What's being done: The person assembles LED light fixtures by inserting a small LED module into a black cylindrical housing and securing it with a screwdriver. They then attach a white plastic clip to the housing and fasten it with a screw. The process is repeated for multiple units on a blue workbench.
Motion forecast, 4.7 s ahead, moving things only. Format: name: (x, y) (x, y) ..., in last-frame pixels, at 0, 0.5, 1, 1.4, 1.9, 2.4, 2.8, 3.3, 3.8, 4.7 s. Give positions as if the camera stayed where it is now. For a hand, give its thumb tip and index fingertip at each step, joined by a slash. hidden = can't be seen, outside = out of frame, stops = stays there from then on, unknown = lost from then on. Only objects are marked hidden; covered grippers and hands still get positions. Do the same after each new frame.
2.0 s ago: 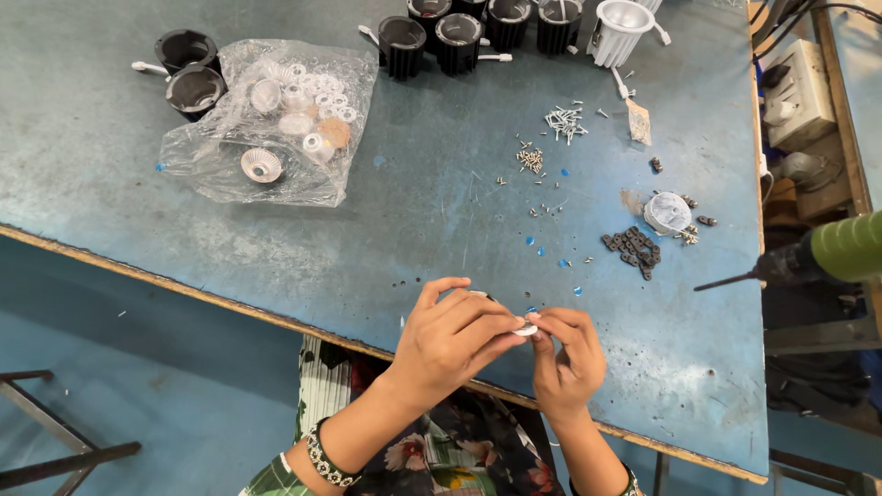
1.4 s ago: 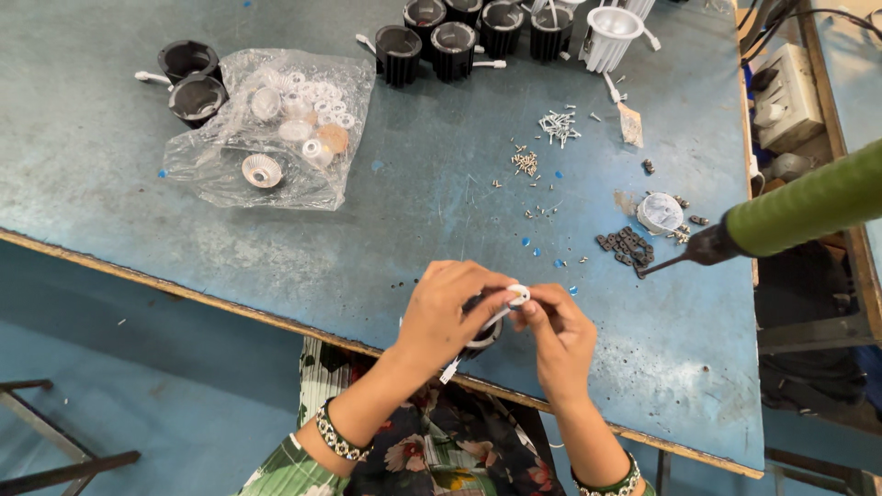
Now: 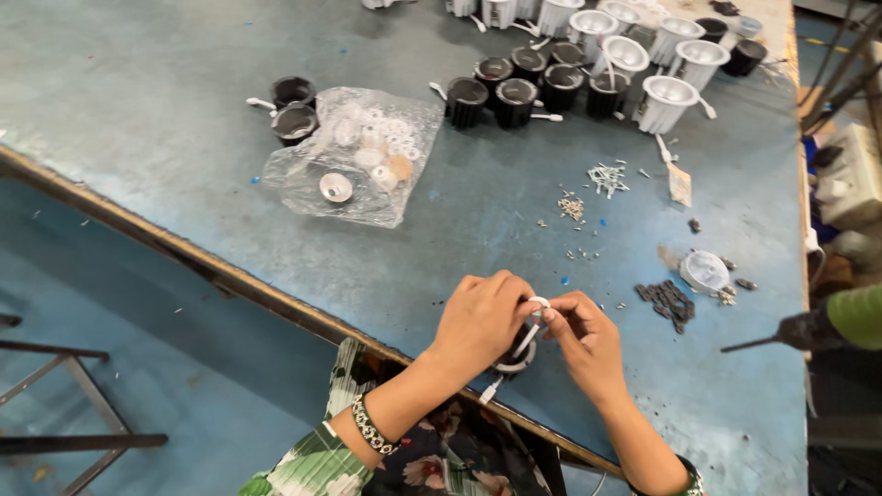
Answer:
white round plastic LED holder: (539, 304) (543, 310) (547, 309) (545, 313) (538, 308) (540, 309) (537, 315) (535, 314) (535, 321) (527, 335)
small wired LED chip: (539, 310) (543, 313) (547, 312) (545, 313) (538, 308) (540, 309) (541, 313) (540, 310) (539, 319) (534, 334)
left hand: (536, 305)/(525, 300) (538, 309)/(529, 306) (537, 315)/(531, 309) (539, 317)/(531, 309) (530, 308)/(526, 304) (531, 309)/(531, 298) (527, 311)/(534, 307) (530, 312)/(531, 302) (527, 318)/(525, 306) (523, 327)/(528, 317)
right hand: (547, 314)/(543, 311) (550, 312)/(543, 315) (552, 311)/(544, 313) (553, 316)/(544, 319) (552, 317)/(540, 313) (552, 320)/(547, 315) (552, 324)/(547, 317) (552, 319)/(547, 316) (550, 332)/(553, 324) (527, 346)/(541, 342)

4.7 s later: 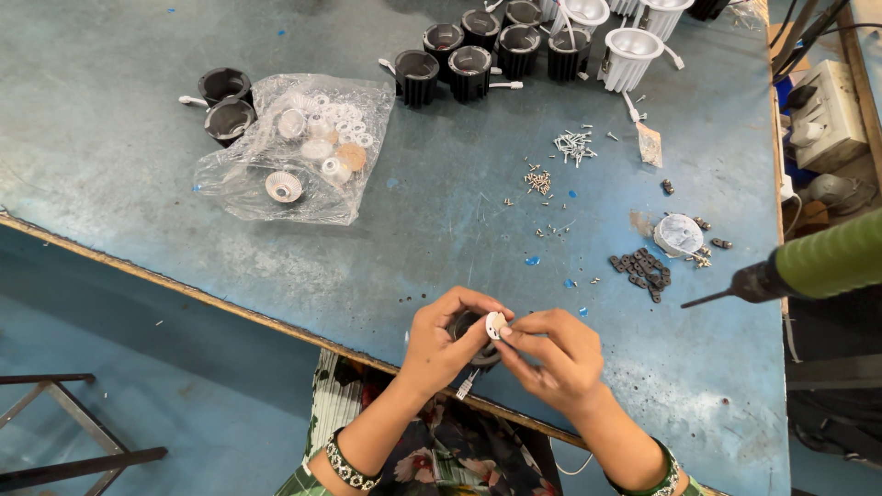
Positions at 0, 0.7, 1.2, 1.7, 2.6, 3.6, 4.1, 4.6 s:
white round plastic LED holder: (496, 325) (489, 328) (488, 319) (441, 296) (456, 289) (469, 317) (502, 323) (499, 339)
small wired LED chip: (503, 324) (502, 321) (502, 313) (507, 302) (522, 318) (523, 306) (515, 311) (513, 314)
left hand: (492, 317)/(496, 306) (484, 343)/(482, 312) (484, 331)/(486, 310) (473, 297)/(477, 285) (507, 324)/(498, 315) (462, 321)/(477, 314) (494, 325)/(495, 310) (489, 339)/(489, 337)
right hand: (496, 336)/(509, 333) (508, 329)/(513, 318) (511, 323)/(516, 315) (521, 311)/(523, 307) (531, 326)/(538, 321) (531, 317)/(534, 310) (526, 326)/(527, 313) (527, 329)/(529, 317)

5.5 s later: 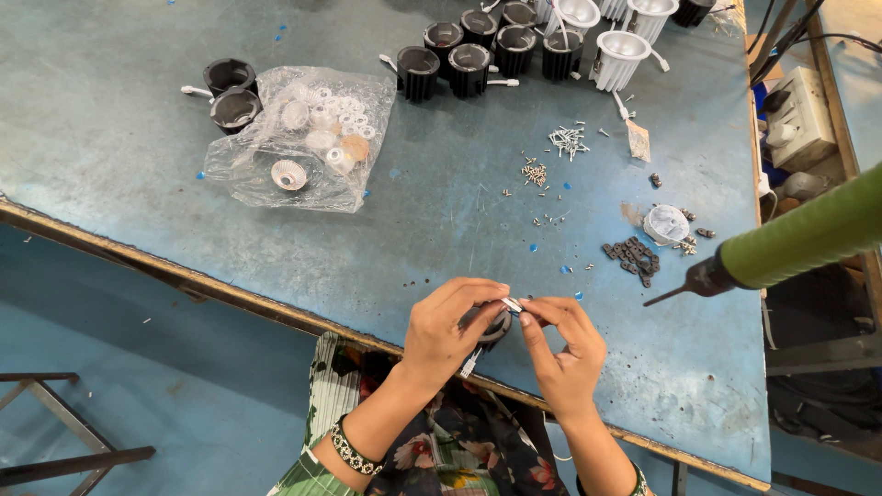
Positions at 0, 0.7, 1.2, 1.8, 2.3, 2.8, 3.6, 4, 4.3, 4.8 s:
white round plastic LED holder: (511, 304) (509, 326) (514, 333) (521, 329) stops
small wired LED chip: (514, 310) (510, 321) (515, 329) stops
left hand: (499, 303)/(499, 289) (497, 321)/(499, 314) (503, 332)/(502, 314) (511, 329)/(501, 319) (500, 338)/(498, 320) (514, 344)/(512, 313) (520, 344)/(516, 319) (514, 331)/(520, 319) stops
right hand: (524, 316)/(527, 302) (516, 329)/(524, 319) (522, 335)/(533, 332) (525, 328)/(538, 327) (525, 330)/(523, 328) (536, 324)/(534, 329) (538, 333)/(527, 325) (534, 332)/(528, 329) (528, 329)/(530, 331) (526, 332)/(527, 330)

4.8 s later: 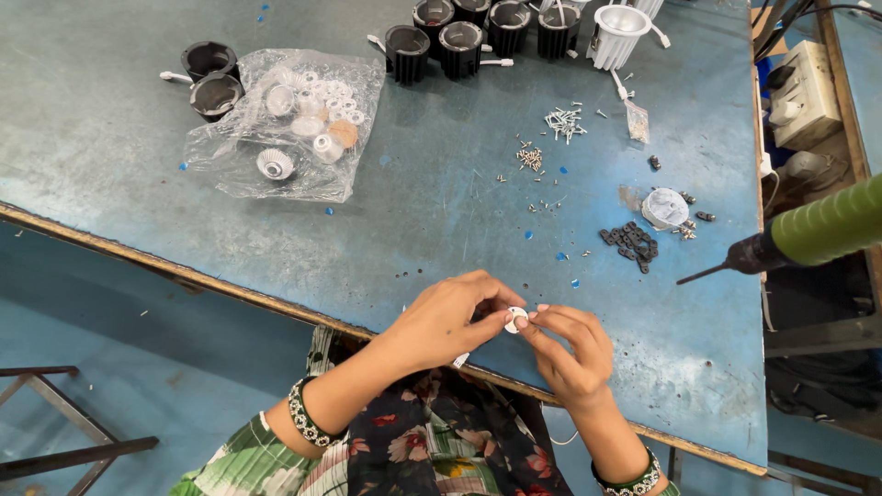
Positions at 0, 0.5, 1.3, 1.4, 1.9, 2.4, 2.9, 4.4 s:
white round plastic LED holder: (515, 320) (516, 303) (509, 295) (509, 290) (502, 288) (502, 294) (501, 309) (512, 283)
small wired LED chip: (517, 320) (516, 303) (508, 295) (507, 294) (502, 288) (502, 292) (502, 303) (512, 287)
left hand: (510, 318)/(514, 303) (506, 305)/(516, 292) (509, 299)/(506, 291) (506, 293)/(502, 285) (493, 281)/(499, 276) (489, 296)/(492, 283) (485, 306)/(486, 300) (502, 289)/(500, 279)
right hand: (521, 323)/(522, 321) (526, 308)/(525, 300) (516, 298)/(515, 297) (514, 291)/(516, 293) (507, 302)/(519, 293) (508, 298)/(522, 292) (514, 304)/(518, 302) (520, 291)/(521, 282)

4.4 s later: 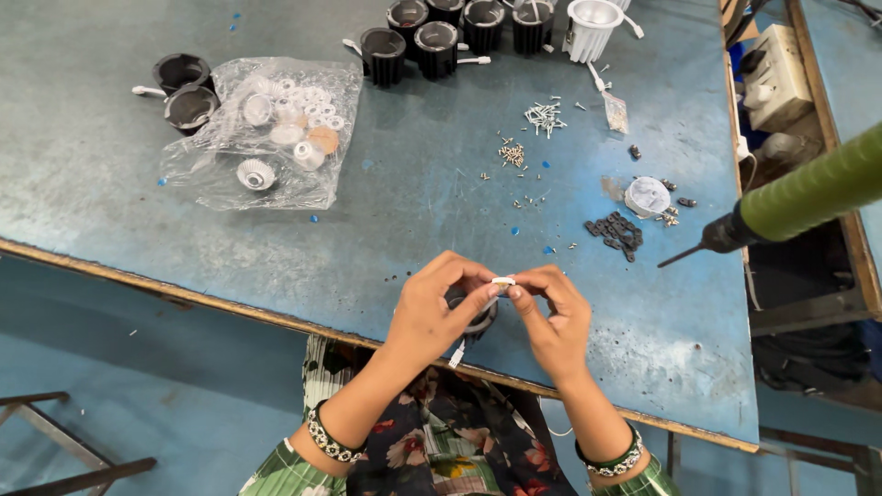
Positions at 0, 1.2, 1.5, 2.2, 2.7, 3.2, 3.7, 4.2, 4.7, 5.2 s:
left hand: (493, 289)/(491, 279) (499, 288)/(497, 283) (498, 286)/(494, 281) (501, 292)/(496, 285) (501, 292)/(497, 286) (499, 289)/(495, 283) (494, 291)/(493, 283) (490, 301)/(489, 288) (492, 301)/(485, 291) (493, 310)/(488, 289)
right hand: (511, 290)/(513, 281) (513, 286)/(511, 286) (519, 298)/(513, 284) (514, 289)/(514, 284) (515, 290)/(515, 285) (511, 292)/(511, 281) (516, 295)/(515, 282) (531, 310)/(529, 292) (513, 303)/(522, 298) (521, 298)/(528, 294)

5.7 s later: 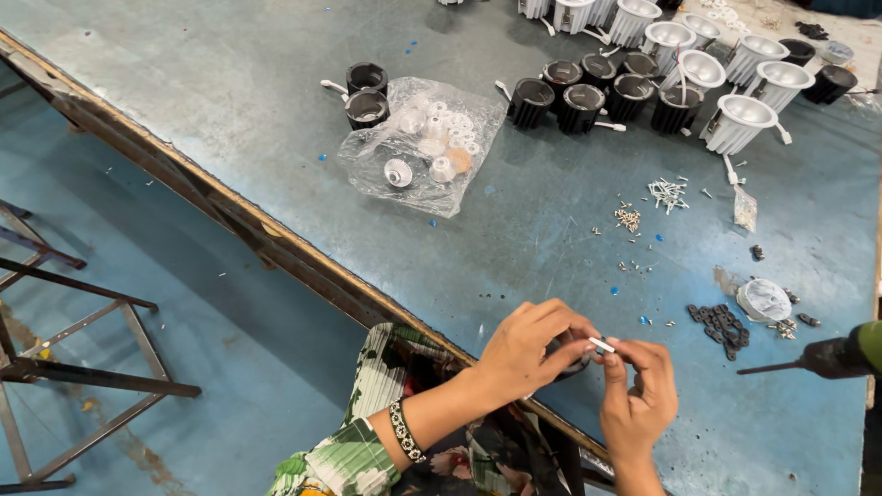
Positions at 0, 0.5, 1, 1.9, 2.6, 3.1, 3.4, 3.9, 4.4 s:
white round plastic LED holder: (601, 344) (600, 349) (604, 351) (582, 343) stops
thin paste applicator stick: hidden hidden hidden hidden (787, 291) (785, 296) (804, 295) (793, 305) (784, 313)
left hand: (587, 347)/(587, 336) (586, 344)/(589, 336) (587, 351)/(590, 336) (571, 344)/(567, 331) stops
right hand: (611, 351)/(615, 345) (608, 354)/(613, 349) (644, 366)/(652, 358) (797, 301)/(807, 291) (807, 291)/(810, 293) (798, 298)/(798, 298) (828, 308)/(835, 305) (832, 312)/(841, 310) (815, 321)/(818, 319)

